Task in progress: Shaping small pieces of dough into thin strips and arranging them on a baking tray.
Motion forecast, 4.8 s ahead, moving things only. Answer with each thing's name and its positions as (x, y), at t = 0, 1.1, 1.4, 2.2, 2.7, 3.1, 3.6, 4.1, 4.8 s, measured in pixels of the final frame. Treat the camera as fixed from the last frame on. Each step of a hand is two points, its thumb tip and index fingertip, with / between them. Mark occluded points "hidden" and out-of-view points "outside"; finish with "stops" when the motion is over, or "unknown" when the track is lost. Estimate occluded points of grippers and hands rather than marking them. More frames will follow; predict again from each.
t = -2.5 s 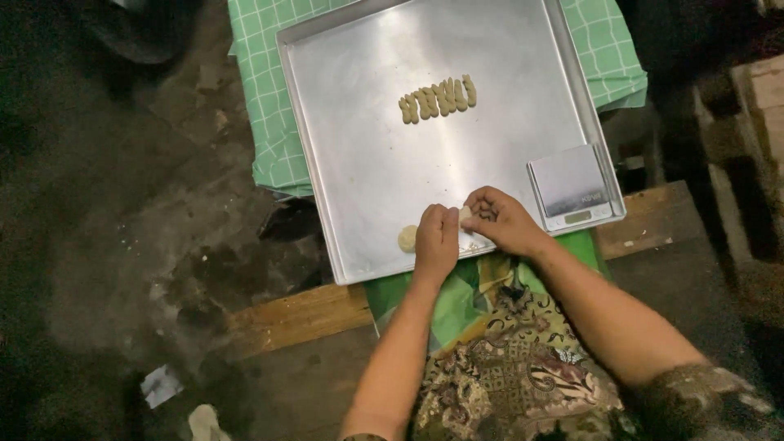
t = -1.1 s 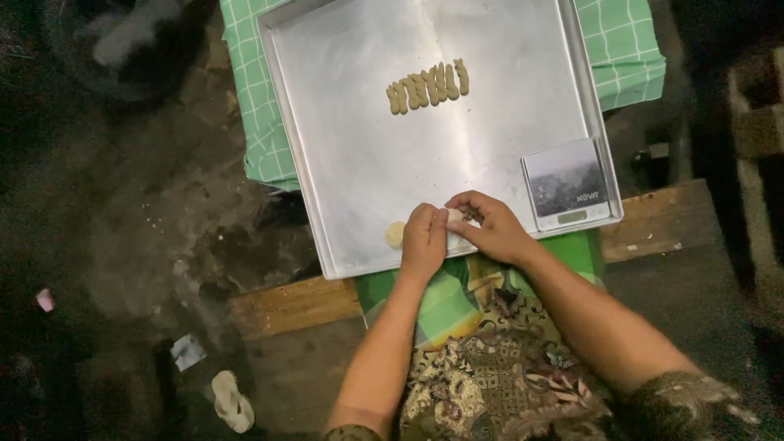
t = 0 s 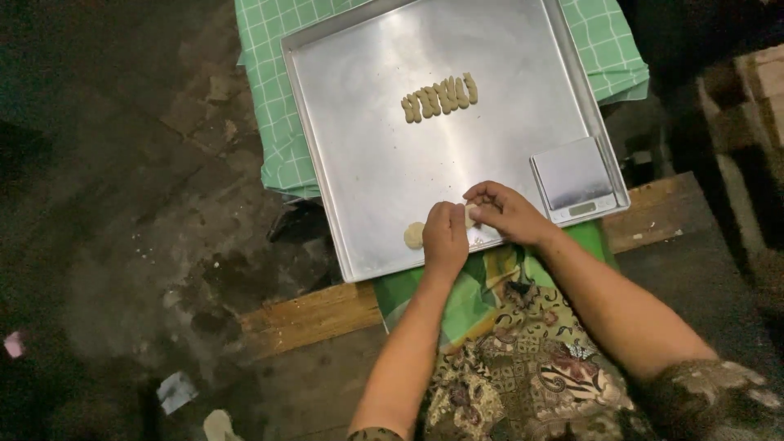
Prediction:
left hand: (459, 204)/(460, 225) (467, 210)/(465, 208) (466, 211)/(460, 201) (459, 207)/(459, 204) stops

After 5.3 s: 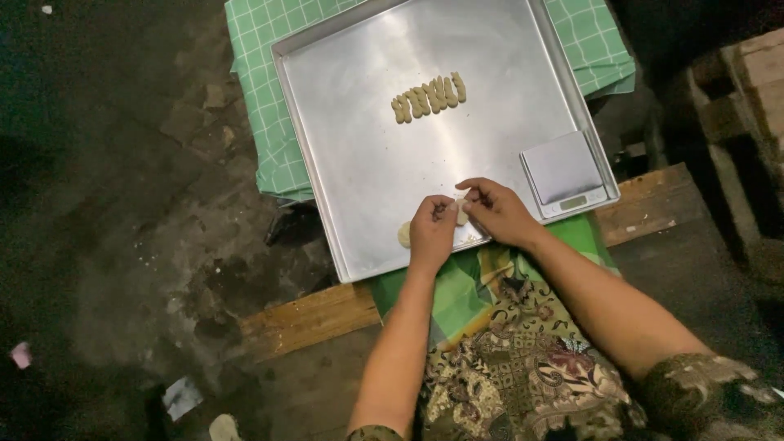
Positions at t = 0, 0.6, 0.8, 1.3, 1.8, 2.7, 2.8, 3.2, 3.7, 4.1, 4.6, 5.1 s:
left hand: (453, 205)/(453, 205) (455, 212)/(446, 197) (459, 216)/(451, 197) (444, 209)/(438, 193) (453, 212)/(438, 191) (454, 212)/(448, 204) (457, 214)/(449, 203) (449, 208)/(443, 199) (458, 214)/(448, 200) (451, 202)/(459, 219) (454, 203)/(457, 225) (450, 204)/(452, 224)

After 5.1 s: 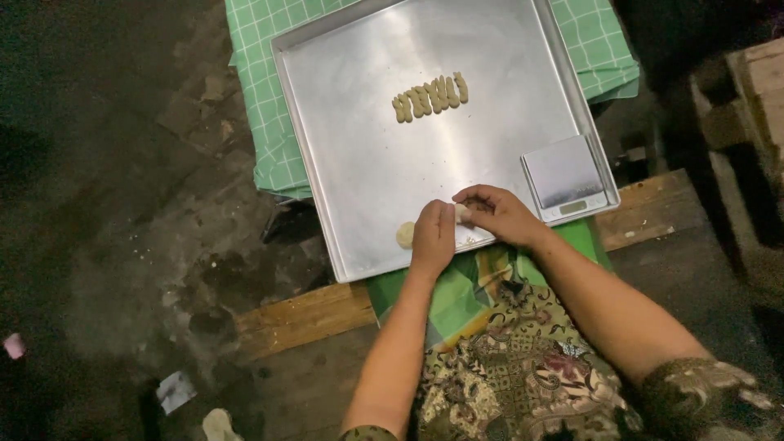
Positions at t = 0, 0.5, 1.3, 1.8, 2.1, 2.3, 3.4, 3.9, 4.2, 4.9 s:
left hand: (448, 204)/(450, 224) (445, 202)/(450, 224) (450, 202)/(453, 222) (447, 204)/(451, 223) (451, 205)/(451, 223) (445, 202)/(449, 223) (449, 205)/(450, 216) (453, 205)/(456, 210) (451, 206)/(452, 199) (459, 212)/(457, 207)

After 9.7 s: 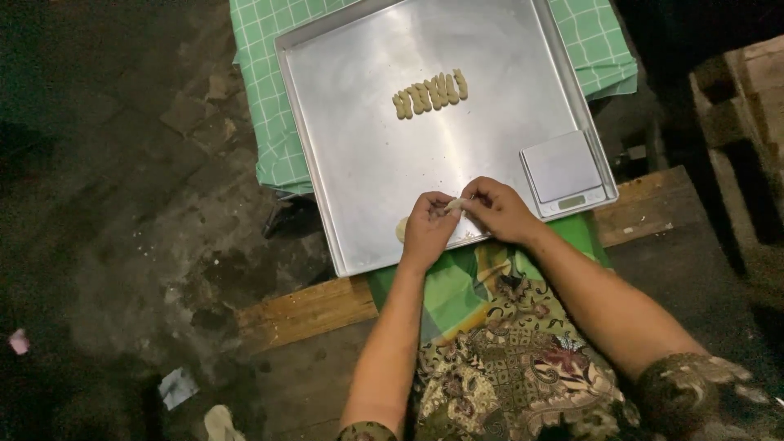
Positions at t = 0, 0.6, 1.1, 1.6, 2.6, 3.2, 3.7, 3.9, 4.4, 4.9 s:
right hand: (462, 197)/(462, 196) (462, 199)/(460, 190) (460, 207)/(457, 189) (464, 206)/(460, 181) (463, 191)/(457, 186) (462, 205)/(458, 187) (463, 207)/(460, 187) (466, 205)/(459, 195) (459, 213)/(458, 194) (459, 208)/(460, 190)

